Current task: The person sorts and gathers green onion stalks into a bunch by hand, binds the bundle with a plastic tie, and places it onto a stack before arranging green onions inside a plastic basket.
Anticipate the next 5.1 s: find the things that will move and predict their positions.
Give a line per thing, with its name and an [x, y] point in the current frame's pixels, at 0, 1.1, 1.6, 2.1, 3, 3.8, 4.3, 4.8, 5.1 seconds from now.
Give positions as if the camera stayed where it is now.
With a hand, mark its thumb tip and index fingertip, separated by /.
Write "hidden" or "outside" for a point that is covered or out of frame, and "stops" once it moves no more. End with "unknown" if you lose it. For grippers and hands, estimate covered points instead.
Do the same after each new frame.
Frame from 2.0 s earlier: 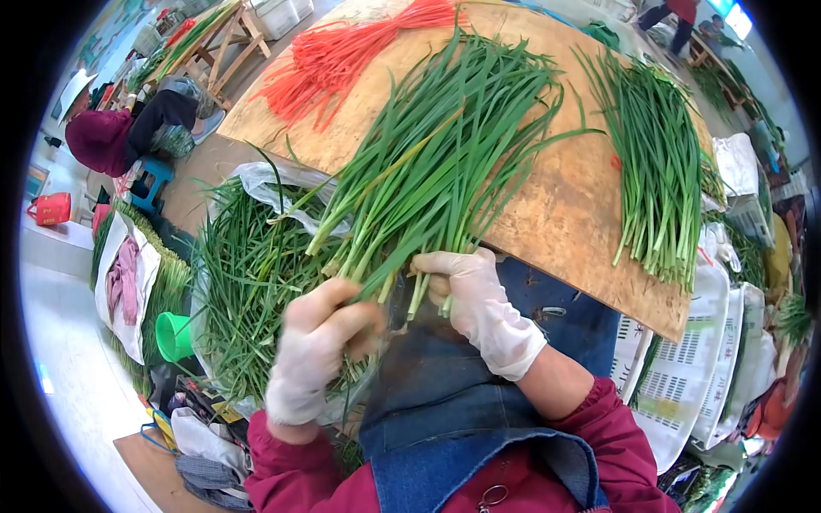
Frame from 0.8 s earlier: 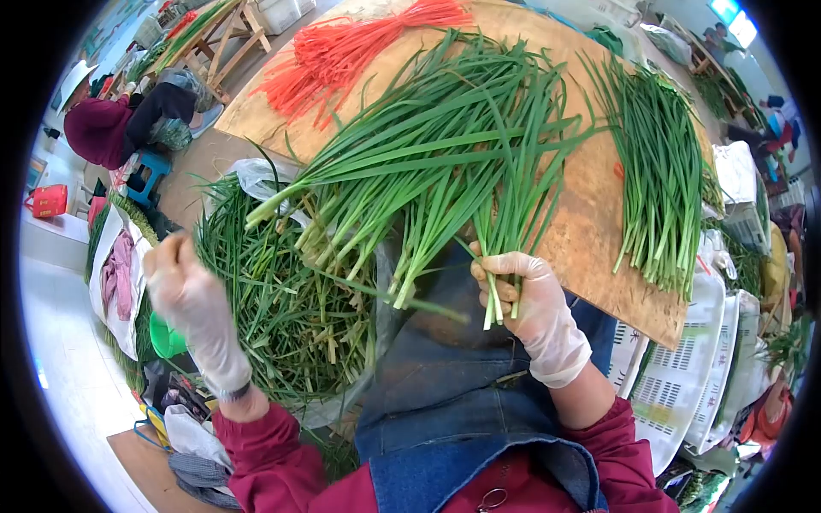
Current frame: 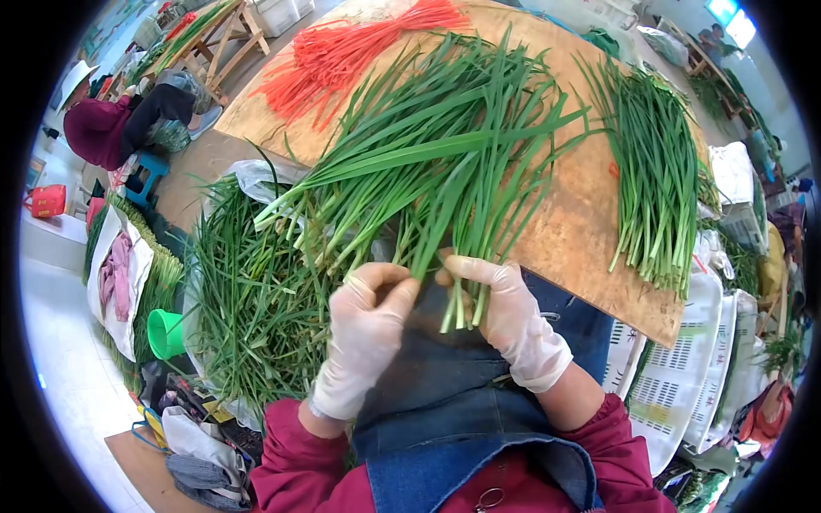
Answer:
gathered bunch of green onions: [485, 212] [481, 212] [466, 211] [498, 205] [625, 118] [464, 197] [476, 214] [472, 213] [469, 212]
left hand: [416, 285]/[413, 279] [415, 275]/[406, 258] [411, 261]/[410, 256] [366, 313]/[368, 317] [186, 334]/[187, 324] [384, 280]/[374, 267] [406, 304]/[414, 306] [426, 298]/[431, 303] [351, 277]/[344, 279]
right hand: [455, 262]/[447, 253] [448, 244]/[448, 257] [437, 253]/[435, 265] [470, 247]/[454, 257] [629, 143]/[575, 141] [419, 252]/[417, 258] [449, 270]/[435, 263] [450, 267]/[438, 262] [444, 264]/[431, 259]

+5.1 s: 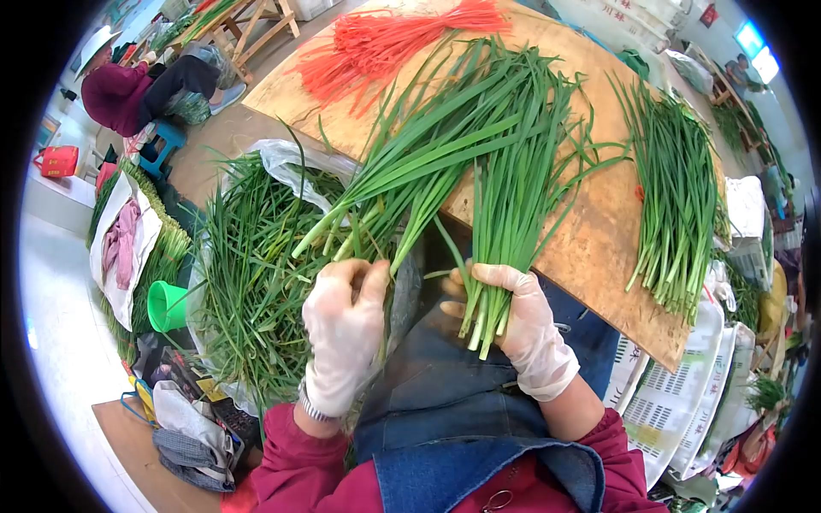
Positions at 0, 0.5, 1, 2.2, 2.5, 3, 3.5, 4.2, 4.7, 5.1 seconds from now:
gathered bunch of green onions: [508, 218] [493, 213] [494, 220] [521, 202] [532, 199] [519, 206] [521, 195] [566, 202] [555, 196] [556, 196]
loose bunch of untrimmed green onions: [417, 156] [417, 156] [417, 156] [417, 156] [417, 156] [417, 156] [417, 156] [480, 155] [462, 161] [459, 166]
left hand: [383, 271]/[375, 272] [412, 287]/[413, 288] [441, 276]/[445, 279] [266, 322]/[281, 325] [217, 332]/[206, 330] [411, 320]/[406, 300] [379, 240]/[353, 221] [478, 228]/[482, 233] [505, 260]/[499, 271] [501, 276]/[500, 280]
right hand: [479, 267]/[464, 261] [452, 256]/[441, 258] [454, 266]/[444, 261] [493, 249]/[481, 242] [507, 248]/[495, 247] [492, 257]/[474, 256] [499, 269]/[483, 252] [529, 256]/[521, 247] [519, 244]/[515, 252] [521, 248]/[502, 244]

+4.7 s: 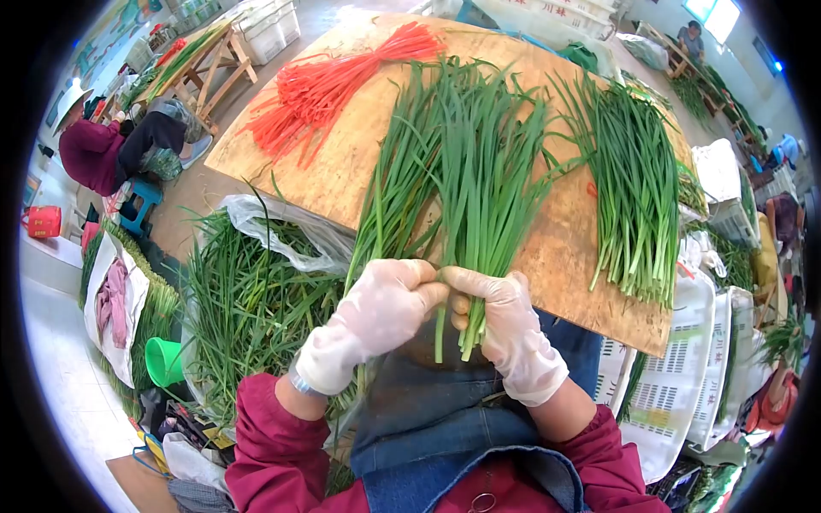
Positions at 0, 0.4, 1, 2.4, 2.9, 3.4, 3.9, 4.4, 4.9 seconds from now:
gathered bunch of green onions: [482, 218] [487, 216] [503, 219] [533, 241] [511, 241] [501, 242] [487, 223] [454, 236] [477, 226]
loose bunch of untrimmed green onions: [395, 199] [394, 204] [397, 196] [397, 196] [397, 196] [397, 196] [388, 194] [391, 215] [396, 227]
left hand: [442, 287]/[440, 298] [438, 303]/[441, 307] [227, 360]/[212, 351] [391, 218]/[401, 213] [260, 343]/[255, 324] [465, 372]/[472, 340] [367, 279]/[363, 274] [423, 311]/[425, 316] [264, 357]/[278, 360]
right hand: [453, 270]/[453, 278] [460, 273]/[443, 271] [474, 266]/[460, 265] [507, 324]/[510, 322] [483, 328]/[484, 328] [480, 315]/[481, 312] [473, 290]/[477, 292] [424, 297]/[425, 306] [457, 291]/[448, 296]

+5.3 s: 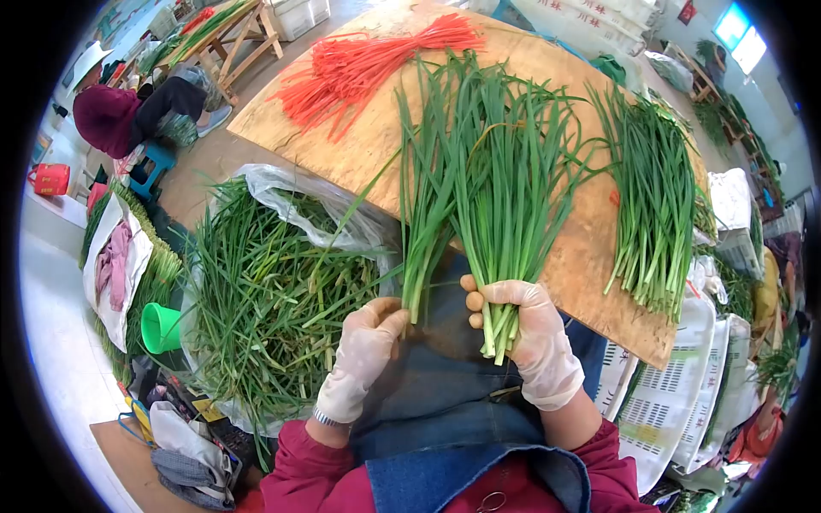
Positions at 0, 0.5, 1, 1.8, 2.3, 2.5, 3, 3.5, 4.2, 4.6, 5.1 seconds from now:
gathered bunch of green onions: [505, 218] [501, 224] [499, 231] [515, 223] [501, 226] [504, 226] [514, 229] [481, 232] [522, 226] [529, 205] [510, 198]
loose bunch of untrimmed green onions: [426, 205] [429, 214] [429, 214] [439, 215] [471, 231] hidden hidden hidden hidden hidden hidden
left hand: [399, 313]/[401, 307] [463, 329]/[459, 319] [459, 322]/[459, 325] [424, 299]/[424, 298] [467, 309]/[461, 308] [463, 301]/[464, 303] [379, 360]/[388, 360] [460, 335]/[453, 333] [434, 283]/[384, 221] [354, 232]/[352, 182] [300, 280]/[284, 238]
right hand: [486, 286]/[473, 279] [470, 291]/[474, 290] [472, 297]/[467, 294] [488, 286]/[482, 283] [480, 295]/[474, 274] [482, 296]/[474, 275] [483, 296]/[470, 287] [458, 306]/[454, 292] [521, 291]/[501, 278] [553, 282]/[522, 268] [531, 316]/[510, 290]

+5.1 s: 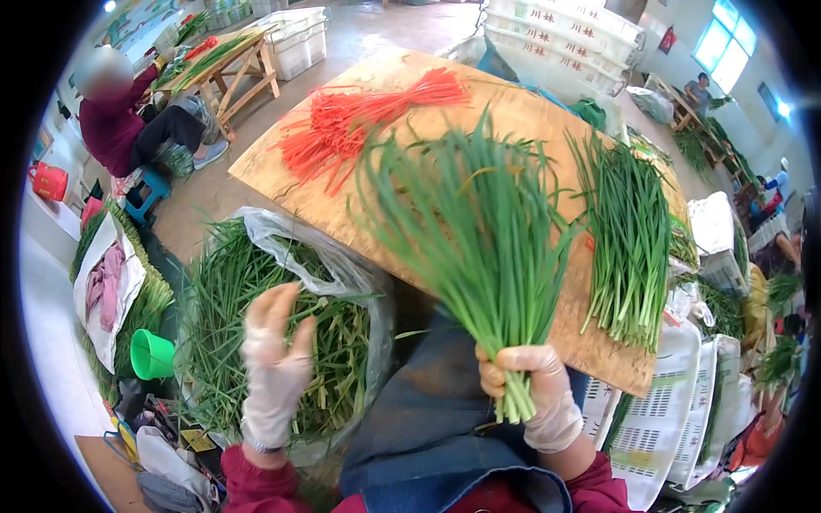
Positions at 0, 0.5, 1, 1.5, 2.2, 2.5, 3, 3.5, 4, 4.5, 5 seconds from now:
gathered bunch of green onions: [488, 256] [493, 276] [489, 290] [512, 274] [425, 278] [435, 288] [444, 296] [568, 139] [570, 130] [688, 201] [655, 251]
left hand: [302, 324]/[290, 287] [360, 169]/[367, 164] [280, 362]/[274, 351] [441, 339]/[429, 327] [395, 342]/[398, 334] [444, 353]/[426, 321] [440, 368]/[440, 339] [564, 294]/[534, 175] [554, 250]/[539, 187] [710, 194]/[683, 194] [685, 244]/[664, 231]
right hand: [506, 356]/[488, 335] [506, 396]/[498, 384] [509, 389]/[494, 374] [549, 369]/[519, 347] [408, 386]/[400, 378] [388, 407]/[382, 392] [470, 344]/[456, 332] [611, 210]/[597, 155] [559, 208]/[570, 178] [707, 151]/[698, 144] [685, 220]/[681, 218]

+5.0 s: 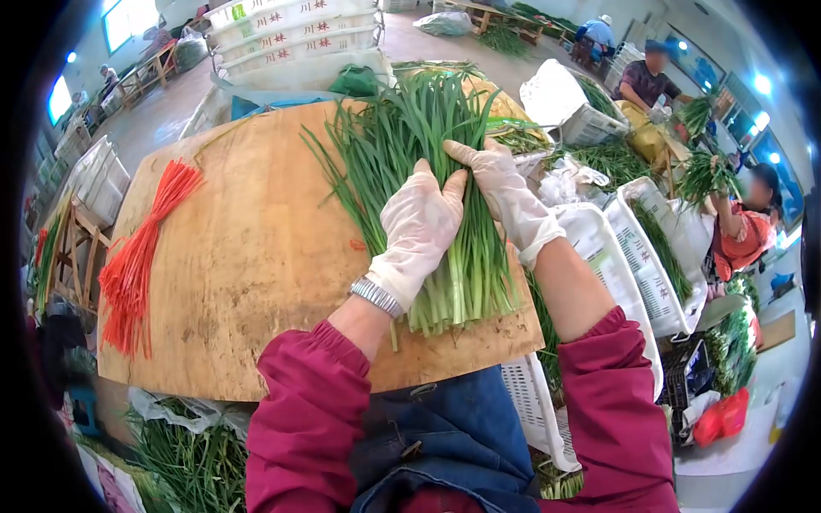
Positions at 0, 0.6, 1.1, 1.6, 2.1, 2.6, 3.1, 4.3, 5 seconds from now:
single red plastic tie: [358, 245] [358, 245] [358, 245] [518, 233] [510, 212] [481, 204] [477, 200] [486, 201] [496, 207]
left hand: [460, 173]/[426, 175] [494, 212]/[494, 163] [486, 235]/[473, 210] [487, 236]/[476, 208] [491, 236]/[478, 205] [483, 198]/[477, 192] [478, 187]/[470, 182] [359, 245]/[349, 243] [365, 235]/[365, 238]
right hand: [448, 142]/[449, 139] [493, 144]/[473, 155] [552, 163]/[538, 168] [528, 230]/[519, 226] [509, 208]/[504, 202] [480, 210]/[483, 198] [482, 208]/[486, 199] [495, 202]/[492, 199] [502, 210]/[503, 208]

